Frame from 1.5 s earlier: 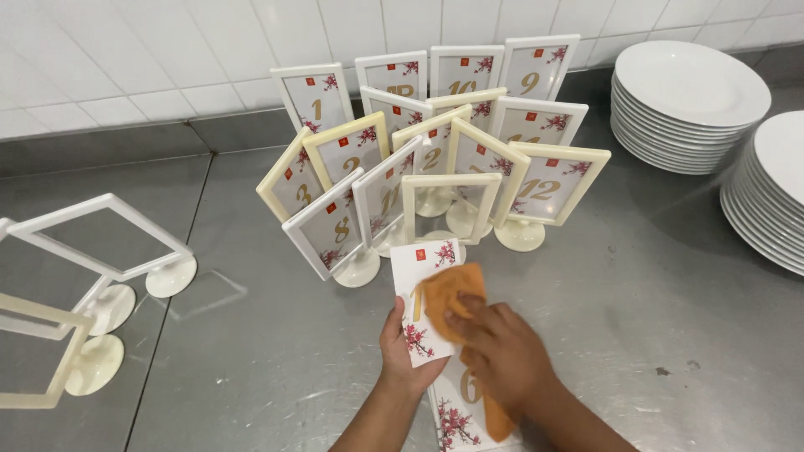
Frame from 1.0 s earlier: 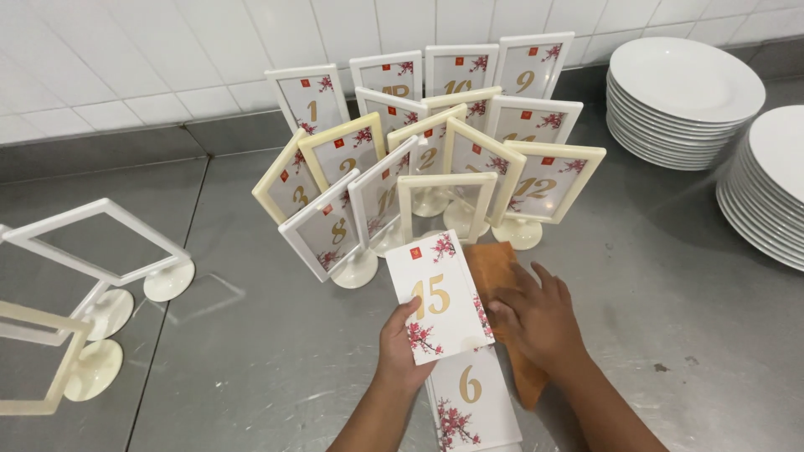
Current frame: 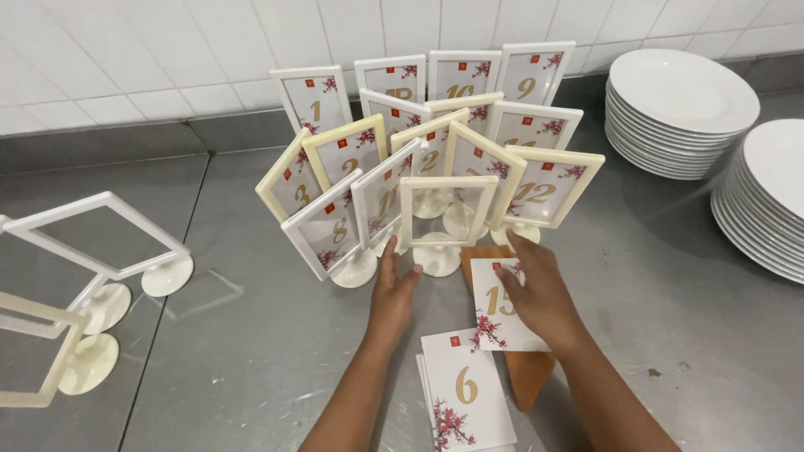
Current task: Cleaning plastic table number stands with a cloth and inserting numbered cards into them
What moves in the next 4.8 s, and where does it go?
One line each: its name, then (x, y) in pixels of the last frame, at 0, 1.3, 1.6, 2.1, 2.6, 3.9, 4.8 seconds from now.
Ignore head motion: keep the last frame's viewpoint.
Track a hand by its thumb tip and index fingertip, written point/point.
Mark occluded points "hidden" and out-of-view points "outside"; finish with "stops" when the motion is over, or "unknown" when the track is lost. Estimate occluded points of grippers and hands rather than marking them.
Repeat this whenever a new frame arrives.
number 15 card: (507, 304) (508, 305) (508, 305) (512, 305) (560, 202) (498, 234) (444, 255)
cream plastic frame stand: (445, 213) (448, 266) (447, 271) (435, 263) (415, 259) (431, 269) (444, 258)
left hand: (419, 264)/(391, 234) (387, 272)/(393, 258) (388, 281)/(390, 272) (388, 278)/(390, 275) (371, 272)/(371, 273) (385, 275)/(382, 274) (413, 278)/(412, 272)
right hand: (503, 271)/(510, 235) (469, 270)/(472, 262) (473, 272)/(474, 268) (516, 287)/(542, 245) (592, 236)/(602, 231) (554, 238)/(559, 223) (476, 270)/(476, 243)

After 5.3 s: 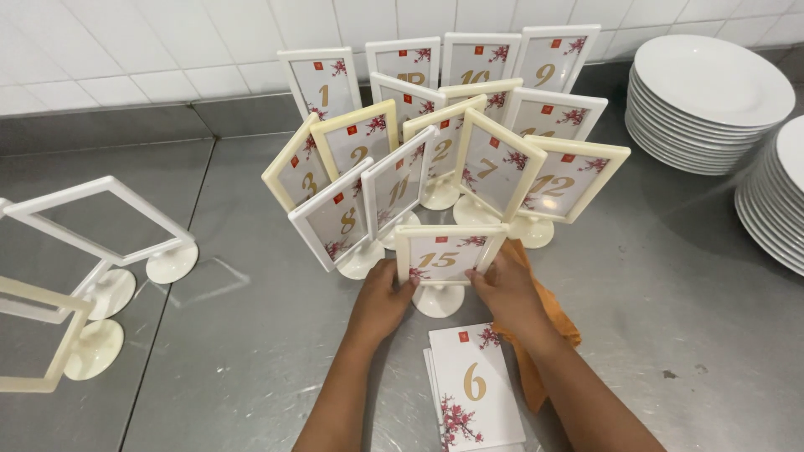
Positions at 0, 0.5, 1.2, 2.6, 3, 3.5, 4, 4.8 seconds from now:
orange cloth: (540, 324) (540, 324) (540, 324) (508, 300) (494, 312) (476, 321) (452, 346) (486, 323)
number 15 card: (445, 259) (455, 214) stops
cream plastic frame stand: (445, 256) (455, 212) stops
clear plastic sheet: hidden hidden (469, 378) (439, 303) (453, 331) (449, 329) (446, 334) (439, 326)
left hand: (420, 277)/(411, 271) (424, 268)/(406, 241) (453, 370)/(444, 319) (403, 296)/(441, 272) (423, 315)/(467, 286) (419, 317)/(465, 302) (431, 311)/(461, 289) (411, 302)/(453, 280)
right hand: (462, 270)/(470, 250) (483, 248)/(496, 214) (470, 374)/(476, 323) (524, 314)/(507, 266) (484, 322)/(476, 278) (477, 336)/(451, 303) (460, 360)/(427, 327) (482, 329)/(456, 299)

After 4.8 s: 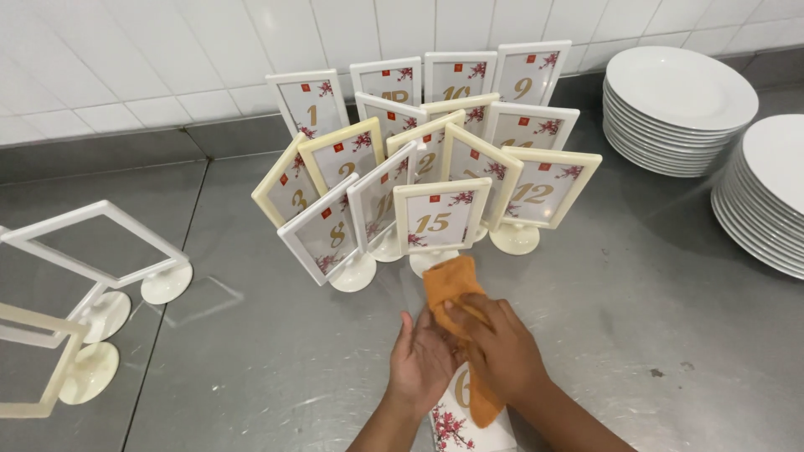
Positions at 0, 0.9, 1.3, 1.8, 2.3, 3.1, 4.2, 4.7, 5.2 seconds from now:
orange cloth: (465, 320) (458, 328) (437, 345) (440, 335) (435, 344) (522, 324) (549, 325) (520, 325) (485, 317)
clear plastic sheet: (433, 333) (426, 328) (442, 341) (450, 335) (440, 338) (434, 333) (429, 336) (437, 331) (446, 333)
left hand: (405, 310)/(445, 288) (390, 309)/(430, 281) (410, 312)/(451, 292) (415, 319)/(464, 303) (414, 311)/(454, 293) (416, 312)/(423, 280) (388, 315)/(427, 284) (405, 315)/(434, 283) (415, 321)/(454, 293)
right hand: (475, 334)/(449, 306) (459, 341)/(442, 322) (448, 364)/(419, 346) (453, 354)/(429, 335) (445, 364)/(420, 344) (524, 320)/(509, 289) (432, 395)/(420, 338) (524, 305)/(508, 276) (489, 332)/(466, 298)

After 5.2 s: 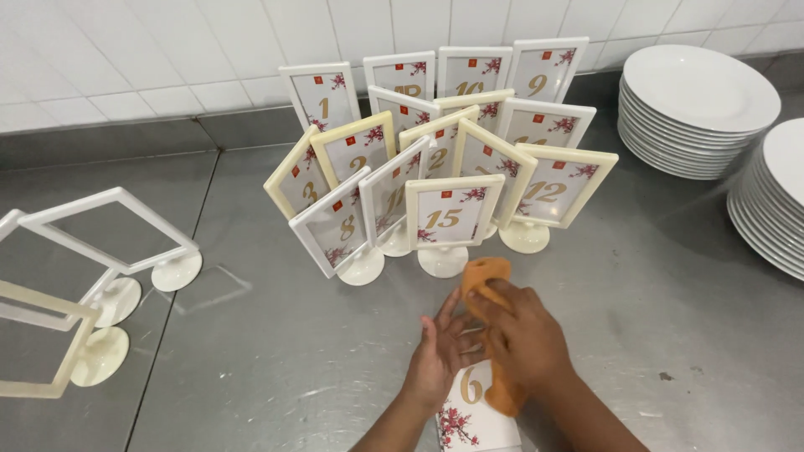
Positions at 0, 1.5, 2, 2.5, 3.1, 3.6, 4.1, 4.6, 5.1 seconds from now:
orange cloth: (492, 314) (469, 330) (454, 342) (441, 349) (455, 341) (453, 346) (436, 360) (453, 332) (535, 288)
clear plastic sheet: (452, 329) (449, 334) (444, 336) (444, 337) (428, 326) (419, 318) (438, 333) (446, 336) (455, 330)
left hand: (422, 317)/(462, 289) (423, 318)/(477, 302) (411, 310)/(470, 299) (400, 310)/(445, 281) (388, 305)/(423, 275) (379, 305)/(412, 275) (392, 309)/(432, 277) (420, 314)/(465, 295) (457, 325)/(463, 293)
right hand: (496, 329)/(473, 295) (487, 336)/(454, 313) (456, 356)/(430, 337) (450, 369)/(420, 355) (463, 355)/(430, 336) (470, 356)/(434, 349) (447, 377)/(421, 373) (466, 352)/(440, 341) (538, 294)/(529, 254)

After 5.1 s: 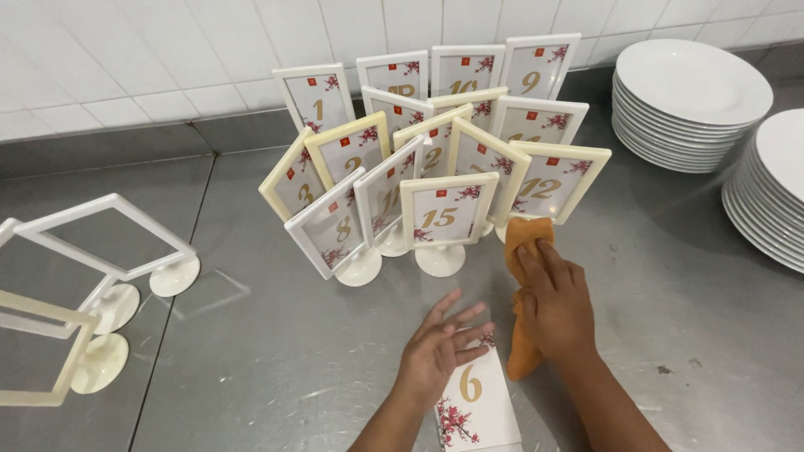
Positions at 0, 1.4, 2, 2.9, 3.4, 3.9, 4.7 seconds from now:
number 15 card: (446, 213) (446, 213) (444, 229) (467, 282) (462, 270) (434, 257) (450, 267)
cream plastic frame stand: (446, 212) (446, 212) (444, 228) (462, 282) (454, 275) (427, 270) (438, 278)
clear plastic sheet: (452, 329) (525, 283) (515, 281) (521, 310) (528, 310) (536, 305) (556, 213)
left hand: (454, 325)/(459, 292) (424, 289)/(413, 262) (407, 258)/(394, 235) (410, 285)/(411, 279) (408, 288)/(407, 283) (386, 282)/(384, 279) (396, 290)/(394, 288)
right hand: (534, 292)/(524, 252) (533, 267)/(541, 235) (468, 272)/(484, 221) (483, 276)/(484, 274) (496, 276)/(500, 257) (542, 283)/(554, 243) (580, 241)/(593, 239)

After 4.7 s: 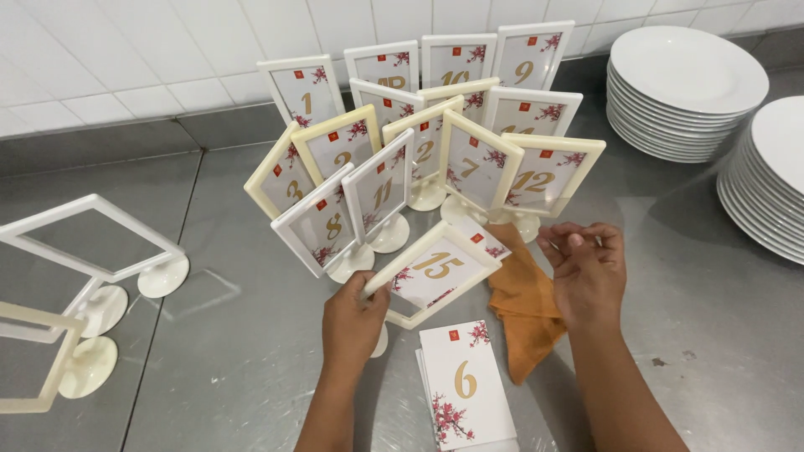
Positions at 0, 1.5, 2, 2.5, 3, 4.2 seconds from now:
orange cloth: (521, 305) (521, 305) (521, 305) (521, 305) (521, 305) (543, 304)
number 15 card: (442, 264) (459, 264) (457, 264) (449, 245) (431, 260) (447, 202)
cream plastic frame stand: (431, 275) (443, 276) (440, 276) (446, 255) (431, 259) (447, 200)
clear plastic sheet: (550, 207) (474, 259) (462, 262) (449, 245) (431, 260) (447, 202)
left hand: (388, 288)/(386, 286) (403, 288)/(403, 285) (396, 291)/(397, 288) (415, 270)/(413, 257) (408, 286)/(397, 273) (217, 343)/(209, 331)
right hand: (575, 236)/(587, 234) (523, 257)/(543, 229) (530, 254)/(529, 246) (474, 255)/(481, 221) (448, 277)/(463, 250) (521, 332)/(515, 299)

